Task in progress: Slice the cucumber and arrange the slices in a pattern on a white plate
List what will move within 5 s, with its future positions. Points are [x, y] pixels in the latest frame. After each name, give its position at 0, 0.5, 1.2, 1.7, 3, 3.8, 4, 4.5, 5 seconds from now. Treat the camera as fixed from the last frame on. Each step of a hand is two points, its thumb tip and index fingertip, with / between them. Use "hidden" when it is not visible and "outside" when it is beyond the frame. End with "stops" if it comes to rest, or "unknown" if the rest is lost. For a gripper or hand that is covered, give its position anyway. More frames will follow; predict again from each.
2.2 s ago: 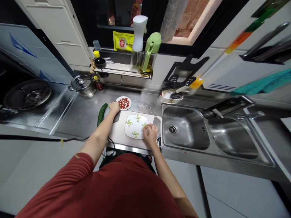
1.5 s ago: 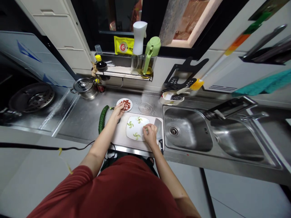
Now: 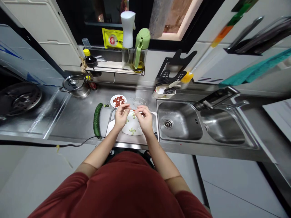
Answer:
small red chili piece: [135, 111] [145, 119] [142, 122] stops
left hand: [129, 109]/[129, 106] [133, 119]/[135, 117] [135, 127]/[140, 121] [136, 127]/[141, 121] [137, 127]/[142, 122] [136, 127]/[140, 120] [135, 126]/[139, 119] [130, 121]/[131, 115] [113, 105]/[113, 103]
right hand: [136, 111]/[135, 113] [147, 119]/[146, 120] [143, 122]/[143, 123] [143, 122]/[143, 123] [144, 121]/[144, 121] [145, 120]/[145, 120] [145, 119]/[145, 119] [144, 121]/[144, 121] [145, 124]/[144, 124]

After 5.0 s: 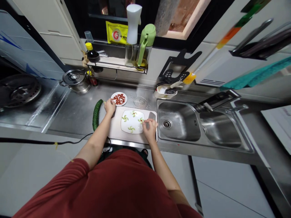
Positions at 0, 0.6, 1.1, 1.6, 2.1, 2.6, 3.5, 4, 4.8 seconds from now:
small red chili piece: hidden hidden hidden hidden [123, 104] [131, 112] [133, 116] [132, 127] [131, 128]
right hand: [144, 123]/[144, 123] [146, 124]/[146, 124] [146, 125]/[145, 125] [144, 124]/[143, 124] [139, 117]/[138, 117] [134, 114]/[133, 114] [134, 117]/[133, 118] [134, 126]/[134, 128] [133, 128]/[133, 129]

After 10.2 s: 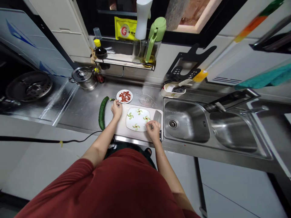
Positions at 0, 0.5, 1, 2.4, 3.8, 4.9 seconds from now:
small red chili piece: hidden hidden hidden [123, 93] [137, 111] [135, 114]
left hand: [119, 104]/[119, 101] [118, 98]/[120, 98] [121, 97]/[122, 97] [123, 93]/[122, 94] [136, 115]/[137, 111] [127, 112]/[128, 108]
right hand: [147, 124]/[147, 125] [149, 124]/[148, 125] [150, 125]/[149, 126] [150, 125]/[150, 126] [138, 114]/[136, 113] [136, 114]/[135, 115]

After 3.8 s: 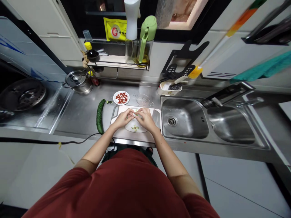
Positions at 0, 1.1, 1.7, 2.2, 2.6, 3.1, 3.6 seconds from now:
small red chili piece: [134, 113] [133, 115] [129, 117] stops
left hand: [134, 117]/[134, 113] [124, 114]/[125, 110] [125, 116]/[125, 113] stops
right hand: [136, 116]/[134, 114] [133, 116]/[133, 117] [130, 116]/[130, 117] stops

